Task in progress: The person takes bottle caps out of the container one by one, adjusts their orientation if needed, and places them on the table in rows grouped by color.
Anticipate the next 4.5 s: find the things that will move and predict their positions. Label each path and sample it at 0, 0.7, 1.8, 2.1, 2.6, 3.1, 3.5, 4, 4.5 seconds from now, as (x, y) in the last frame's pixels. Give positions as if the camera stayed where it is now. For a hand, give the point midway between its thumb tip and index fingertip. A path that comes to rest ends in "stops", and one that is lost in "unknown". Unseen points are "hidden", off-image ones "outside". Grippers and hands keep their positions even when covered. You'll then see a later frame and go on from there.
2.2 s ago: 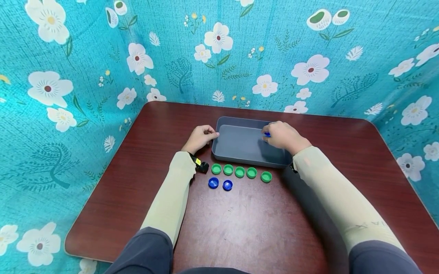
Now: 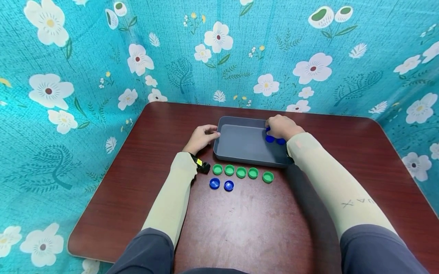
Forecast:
blue bottle cap: (268, 129) (268, 130) hidden hidden hidden (269, 129) (269, 132) (267, 135) (266, 140)
right hand: (271, 130) (271, 131) (270, 130) (268, 127) (269, 128) (271, 128) (271, 133) (268, 136) (266, 141)

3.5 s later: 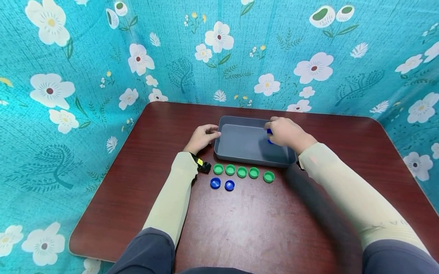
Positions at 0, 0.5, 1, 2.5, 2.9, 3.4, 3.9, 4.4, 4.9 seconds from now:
blue bottle cap: (270, 132) (268, 135) (267, 140) (256, 161) (253, 165) (249, 170) (245, 176) (244, 179) (243, 183)
right hand: (271, 133) (269, 136) (267, 141) (255, 161) (252, 164) (248, 172) (244, 176) (244, 180) (242, 183)

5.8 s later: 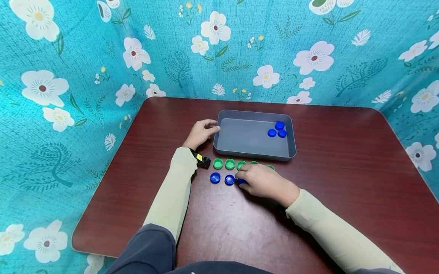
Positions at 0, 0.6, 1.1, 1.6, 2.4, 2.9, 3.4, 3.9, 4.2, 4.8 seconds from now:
right hand: (243, 183) (242, 184) (243, 181) (247, 173) (259, 158) (266, 150) (268, 148) (269, 148) (272, 144) (278, 135)

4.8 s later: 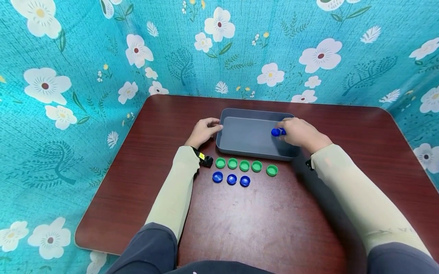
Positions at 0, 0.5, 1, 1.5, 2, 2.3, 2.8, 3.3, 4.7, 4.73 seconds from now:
blue bottle cap: (276, 132) (275, 133) (275, 134) (271, 138) (269, 147) (271, 145) (274, 142) (275, 145) (261, 170) (261, 170)
right hand: (282, 134) (278, 135) (276, 135) (284, 137) (271, 144) (271, 148) (274, 144) (275, 148) (262, 171) (261, 172)

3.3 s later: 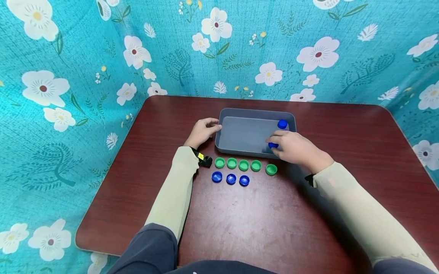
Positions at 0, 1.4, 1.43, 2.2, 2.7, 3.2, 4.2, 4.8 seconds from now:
blue bottle cap: (273, 145) (260, 169) (260, 170) (258, 177) (257, 180) stops
right hand: (273, 147) (260, 170) (260, 171) (257, 179) (258, 182) (257, 184) (259, 181) (267, 170)

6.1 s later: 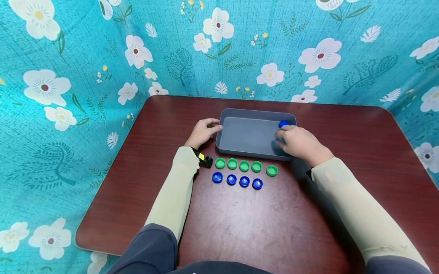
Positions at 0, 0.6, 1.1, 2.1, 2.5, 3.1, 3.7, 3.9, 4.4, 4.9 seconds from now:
blue bottle cap: (285, 135) (284, 134) (285, 137) (286, 138) (289, 139) (290, 139) (290, 140) (289, 143) (287, 149) (286, 156)
right hand: (280, 141) (286, 135) (288, 137) (287, 139) (291, 141) (290, 142) (288, 142) (288, 145) (287, 151) (284, 157)

